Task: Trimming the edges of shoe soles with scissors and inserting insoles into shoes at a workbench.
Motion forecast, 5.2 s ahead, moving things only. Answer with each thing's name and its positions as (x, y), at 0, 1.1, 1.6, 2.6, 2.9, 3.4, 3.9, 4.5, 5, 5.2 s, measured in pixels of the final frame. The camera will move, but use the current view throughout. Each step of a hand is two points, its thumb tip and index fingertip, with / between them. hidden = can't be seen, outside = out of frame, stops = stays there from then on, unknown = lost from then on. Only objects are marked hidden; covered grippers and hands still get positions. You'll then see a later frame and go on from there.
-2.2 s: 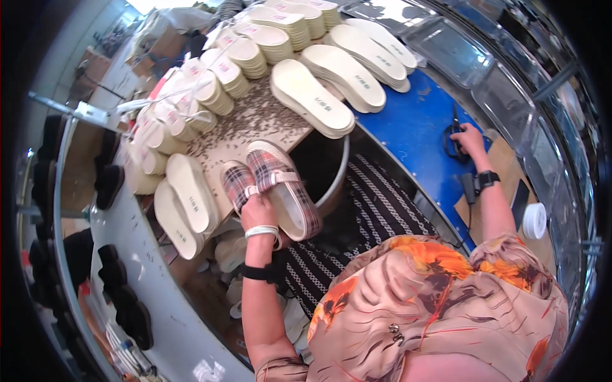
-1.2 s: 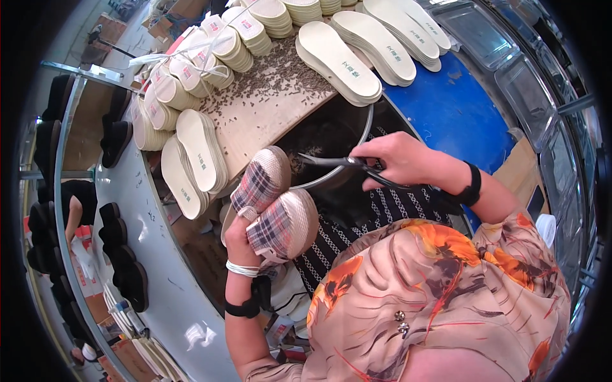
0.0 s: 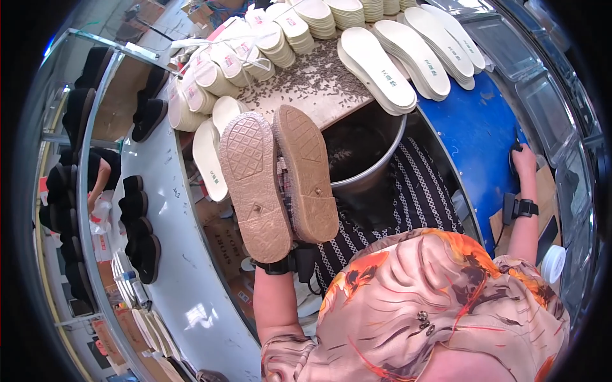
black-handled scissors: (516, 150) (372, 175) (355, 182) (491, 154) (507, 150) stops
pair of pink plaid shoes: (279, 180) (289, 178) (299, 183) (308, 149) (307, 152) outside outside hidden hidden hidden
left hand: (260, 200)/(274, 189) (289, 192)/(304, 185) (295, 192)/(311, 186) (319, 168)/(302, 158) (341, 193)/(322, 192) outside outside (327, 314)/(334, 278) (341, 210)/(348, 194) (339, 211)/(351, 198)
right hand: (513, 149)/(520, 144) (384, 192)/(377, 167) (374, 195)/(358, 171) (483, 140)/(490, 131) (508, 148)/(516, 136) (369, 193)/(356, 167) (405, 182)/(399, 162) (436, 185)/(438, 170) (452, 195)/(459, 166) (450, 197)/(458, 167)

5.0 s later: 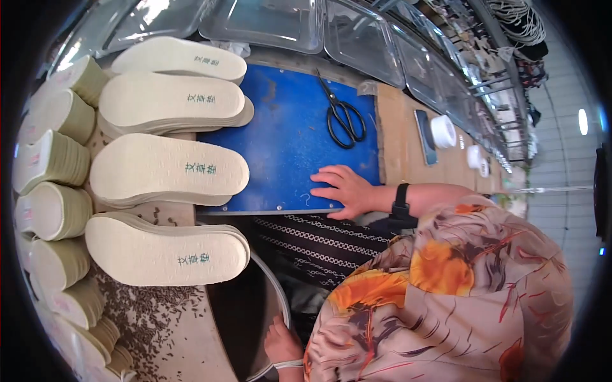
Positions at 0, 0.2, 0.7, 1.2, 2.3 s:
left hand: (292, 326)/(278, 314) (292, 327)/(282, 312) (295, 323)/(281, 312) (297, 320)/(282, 320) (327, 199)/(316, 184)
right hand: (333, 213)/(314, 191) (333, 215)/(313, 191) (335, 213)/(317, 190) (329, 219)/(309, 195) (488, 209)/(487, 211)

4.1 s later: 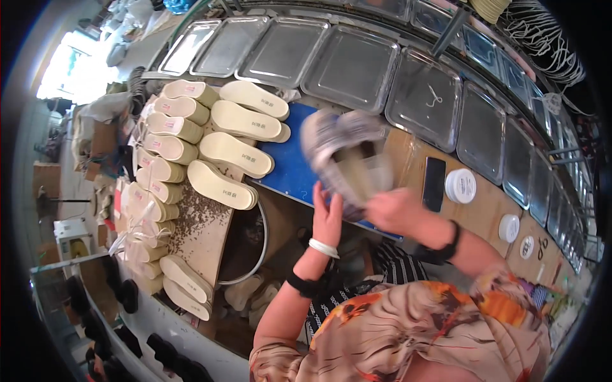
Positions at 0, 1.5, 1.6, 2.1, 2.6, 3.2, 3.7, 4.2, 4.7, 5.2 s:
black-handled scissors: hidden (308, 210) (292, 228) (265, 254) (271, 260) (264, 273) (253, 286) (260, 269) (266, 249) (353, 167)
pair of blue plaid shoes: (348, 160) (258, 282) (254, 296) (250, 304) (251, 299) (240, 303) (240, 294) (242, 278) outside (234, 266)
left hand: (333, 198)/(313, 187) (262, 295)/(255, 288) (258, 307)/(250, 299) (249, 318)/(244, 311) (248, 311)/(247, 305) (243, 307)/(253, 292) (240, 310)/(246, 293) (239, 285)/(240, 280) outside (240, 272)/(241, 274)
right hand: (376, 211)/(382, 212) (301, 230)/(289, 222) (280, 252)/(271, 239) (260, 273)/(246, 259) (274, 274)/(258, 261) (269, 277)/(256, 268) (260, 291)/(247, 279) (276, 274)/(258, 261) (280, 249)/(267, 235) (358, 169)/(360, 152)

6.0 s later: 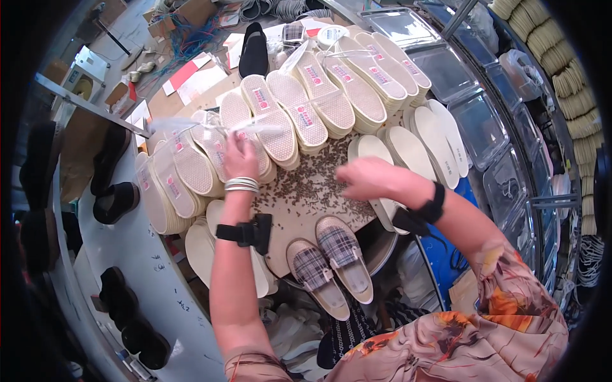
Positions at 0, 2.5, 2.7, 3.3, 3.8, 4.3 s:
pair of blue plaid shoes: (330, 267) (330, 267) (330, 267) (330, 269) (328, 264) outside
white insole with pink label: hidden (346, 312) (336, 298) hidden hidden hidden
white insole with pink label: hidden (388, 300) (374, 285) hidden hidden hidden
left hand: (247, 139)/(237, 130) (355, 341)/(353, 333) (352, 320)/(351, 310) (347, 285)/(338, 273) (341, 259)/(337, 260) outside
right hand: (350, 191)/(349, 184) (380, 305)/(384, 297) (368, 285)/(367, 278) (366, 280)/(360, 276) (363, 271)/(361, 265) (420, 289)/(415, 283)

